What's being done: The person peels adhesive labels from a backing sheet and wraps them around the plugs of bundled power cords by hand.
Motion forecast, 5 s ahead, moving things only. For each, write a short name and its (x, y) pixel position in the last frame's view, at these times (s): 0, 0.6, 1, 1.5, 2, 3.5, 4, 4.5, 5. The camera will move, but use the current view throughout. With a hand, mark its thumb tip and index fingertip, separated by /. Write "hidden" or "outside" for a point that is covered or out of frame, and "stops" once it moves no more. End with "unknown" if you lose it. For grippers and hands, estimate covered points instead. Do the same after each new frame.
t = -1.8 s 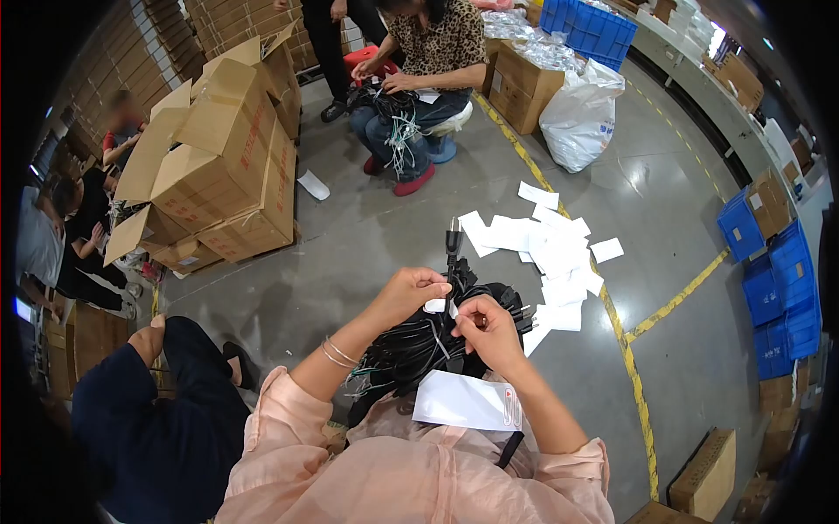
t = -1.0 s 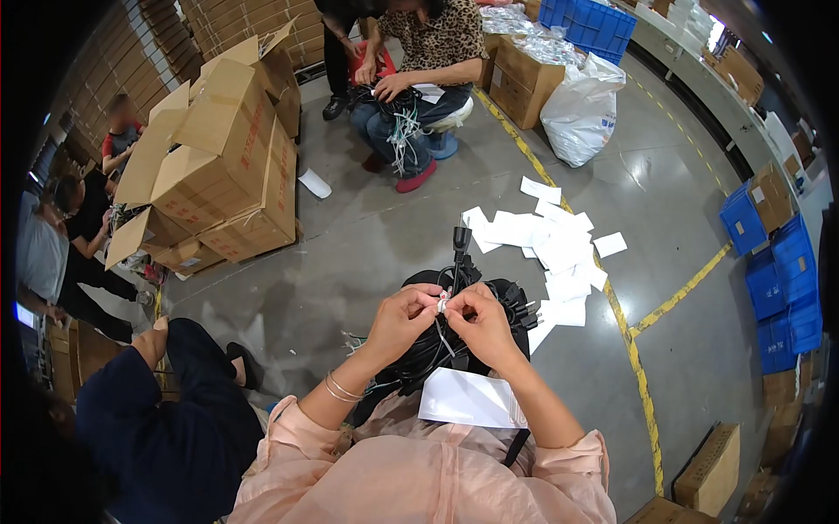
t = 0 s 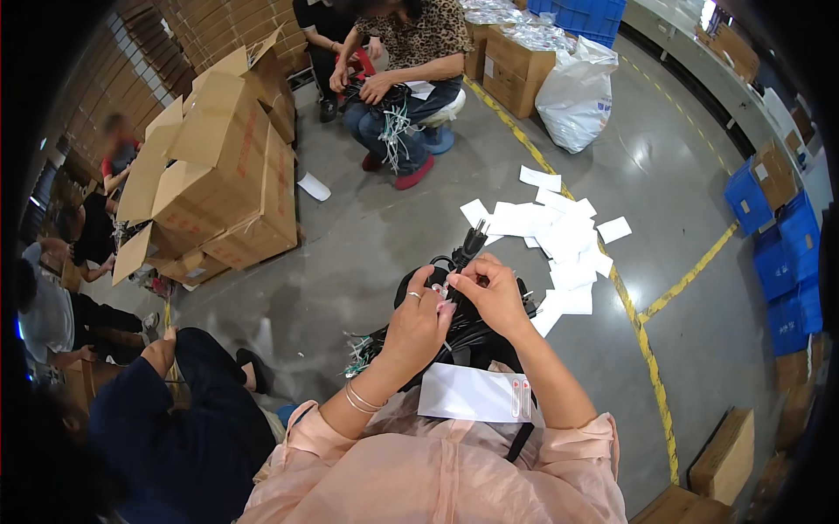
bundle of black power cords: (443, 330) (458, 316) (462, 317) (455, 330) (455, 330) (431, 324) (410, 326) (410, 323) (423, 334)
white label backing sheet: (475, 394) (475, 394) (477, 393) (498, 364) (499, 383) (459, 401) stops
white label with red print: (523, 398) (523, 398) (526, 396) (537, 361) (518, 390) (524, 279) (523, 284) (486, 313) (470, 305)
white label with red print: (514, 397) (514, 397) (516, 395) (523, 360) (516, 362) hidden hidden hidden (513, 391)
left hand: (448, 307)/(440, 301) (442, 301)/(437, 303) (446, 296)/(439, 298) (523, 394)/(533, 378) (509, 381)/(513, 377) (471, 340)/(472, 326) (461, 327)/(461, 318) (447, 316)/(452, 317) (440, 289)/(447, 297)
right hand: (452, 280)/(460, 283) (517, 305)/(519, 305) (525, 417)/(530, 415) (540, 390)/(539, 389) (529, 395)/(525, 398) (550, 275)/(521, 269) (518, 302)/(499, 289) (498, 323)/(496, 313) (488, 310)/(490, 306)

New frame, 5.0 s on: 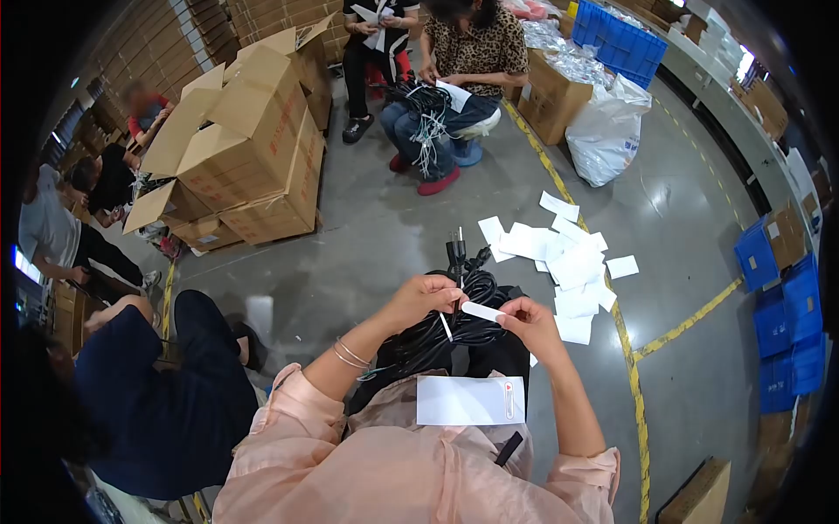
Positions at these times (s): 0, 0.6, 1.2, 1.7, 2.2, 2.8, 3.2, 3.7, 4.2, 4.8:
white label with red print: (481, 312) (461, 306) (462, 311) (458, 317) (466, 322) (465, 321) (459, 315) stops
left hand: (458, 290)/(463, 299) (462, 289)/(464, 295) (465, 288)/(466, 297) (469, 293)/(465, 301) (470, 295)/(465, 301) (463, 296)/(466, 302) (462, 294)/(463, 298) (452, 314)/(455, 307) (453, 317)/(455, 314) (454, 319)/(458, 319)
right hand: (499, 319)/(500, 316) (477, 313)/(484, 312) (477, 319)/(485, 319) (464, 329)/(480, 328) (482, 334)/(486, 331) (478, 335)/(480, 333) (472, 330)/(475, 329) (468, 325)/(470, 322) (464, 323)/(466, 317) (484, 297)/(493, 296)

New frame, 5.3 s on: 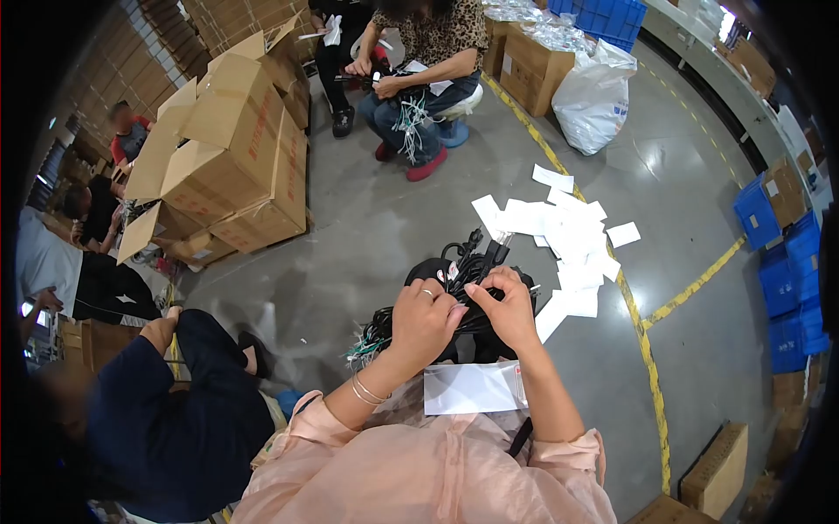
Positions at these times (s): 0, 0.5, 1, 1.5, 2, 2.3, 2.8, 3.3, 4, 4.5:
white label backing sheet: (476, 388) (476, 388) (494, 364) (468, 347) (472, 361) (471, 365) (475, 366) (479, 371) (476, 386) (483, 386)
white label with red print: (519, 384) (519, 384) (530, 359) (485, 331) (494, 326) (493, 330) (497, 340) (502, 344) (488, 326) (505, 361)
left hand: (462, 313)/(451, 305) (459, 310)/(449, 313) (465, 313)/(458, 308) (472, 343)/(472, 328) (476, 346)/(477, 335) (477, 349)/(478, 343) (480, 359)/(485, 347) (485, 362)/(490, 351) (454, 318)/(462, 325) (482, 358)/(482, 354)
right hand: (469, 291)/(478, 293) (534, 318)/(545, 307) (534, 379)/(536, 379) (489, 332)/(487, 332) (488, 331)/(493, 339) (487, 337)/(494, 343) (497, 342)/(501, 349) (501, 349)/(504, 347) (518, 409)/(532, 414) (523, 369)/(523, 366)

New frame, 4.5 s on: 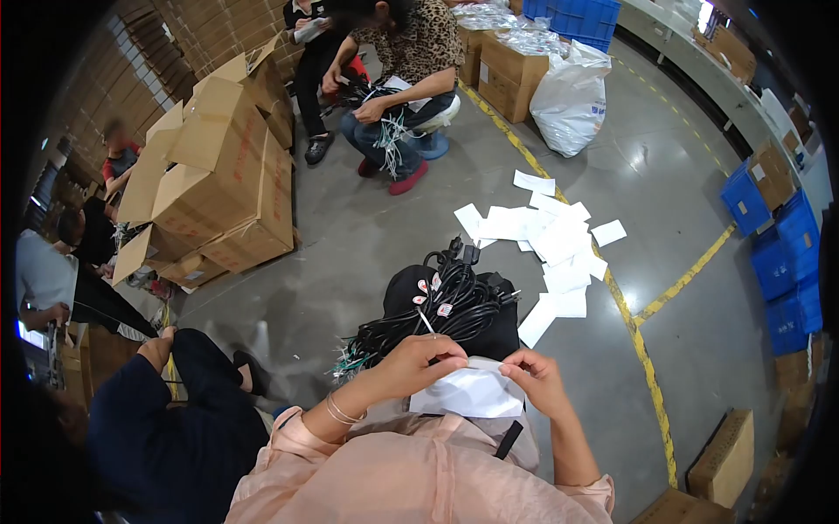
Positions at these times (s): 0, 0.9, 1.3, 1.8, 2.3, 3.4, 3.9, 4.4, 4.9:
bundle of black power cords: (426, 317) (416, 302) (410, 297) (406, 320) (412, 306) (401, 309) (392, 311) (395, 303) (417, 315)
white label with red print: (482, 363) (531, 237) (529, 228) (407, 230) (502, 229) (485, 273) (461, 277) (459, 290) (457, 304)
left hand: (458, 361)/(458, 357) (400, 312)/(395, 283) (390, 301)/(394, 277) (415, 310)/(424, 289) (450, 343)/(454, 326) (446, 327)/(443, 324) (443, 301)/(439, 312) (437, 300)/(441, 313) (430, 286)/(437, 301)
right hand: (502, 370)/(503, 368) (526, 258)/(497, 263) (527, 254)/(496, 277) (436, 254)/(406, 293) (522, 256)/(490, 281) (486, 289)/(462, 281) (479, 293)/(468, 283) (473, 311)/(471, 301) (482, 307)/(484, 302)

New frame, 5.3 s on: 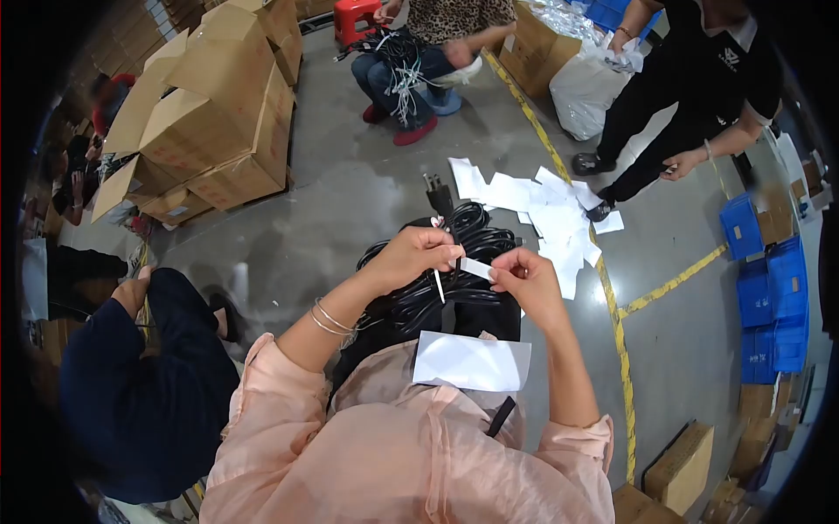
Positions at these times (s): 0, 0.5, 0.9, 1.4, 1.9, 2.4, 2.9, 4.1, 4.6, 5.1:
bundle of black power cords: (433, 278) (434, 277) (433, 278) (431, 279) (430, 270) (427, 268) (428, 268) (455, 255) (458, 250) (482, 245)
white label with red print: (477, 269) (465, 267) (463, 272) (461, 271) (455, 269) (454, 271) (456, 272) (440, 285) (434, 270) (440, 253)
left hand: (458, 250)/(459, 261) (468, 248)/(462, 261) (466, 250)/(459, 263) (463, 248)/(462, 260) (446, 271)/(449, 265) (447, 274)/(450, 272) (446, 277)/(450, 274) (446, 289)/(438, 289) (436, 270)/(424, 274) (440, 287)/(454, 244)
right hand: (493, 272)/(495, 268) (484, 271)/(486, 268) (480, 278)/(483, 275) (480, 284)/(484, 282) (466, 284)/(472, 279) (458, 282)/(461, 275) (477, 252)/(482, 246) (536, 263)/(537, 255) (510, 280)/(512, 269) (469, 292)/(477, 281)

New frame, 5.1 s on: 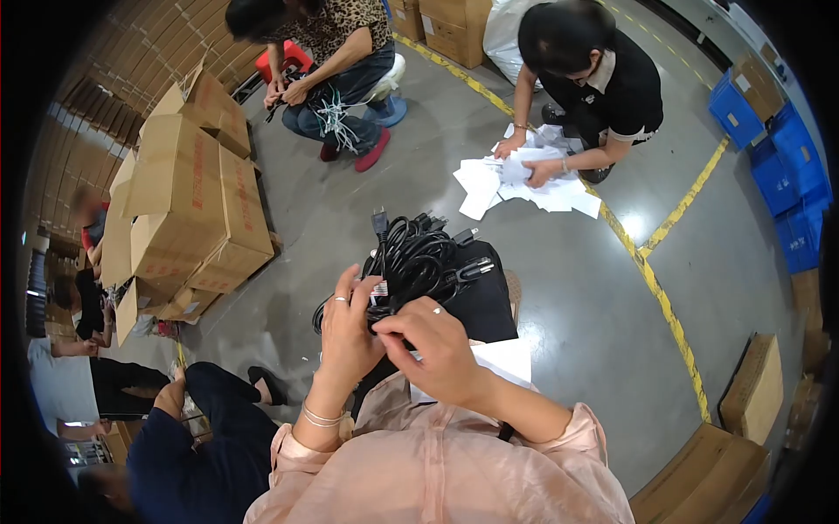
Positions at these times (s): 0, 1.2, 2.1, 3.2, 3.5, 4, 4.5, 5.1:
bundle of black power cords: (400, 275) (405, 264) (369, 265) (392, 271) (388, 270) (385, 275) (390, 267) (393, 265)
white label with red print: (379, 290) (364, 268) hidden hidden hidden hidden hidden hidden
left hand: (387, 323)/(378, 282) (379, 307)/(378, 287) (336, 272)/(340, 269) (354, 309)/(358, 305) (373, 326)/(371, 325) (376, 338)/(377, 330) (374, 324)/(367, 311) (372, 305)/(367, 289)
right hand: (390, 334)/(385, 325) (372, 352)/(382, 336) (431, 313)/(434, 299) (432, 320)/(435, 306) (422, 277)/(431, 257) (402, 350)/(395, 316) (386, 350)/(376, 305) (405, 313)/(390, 279)

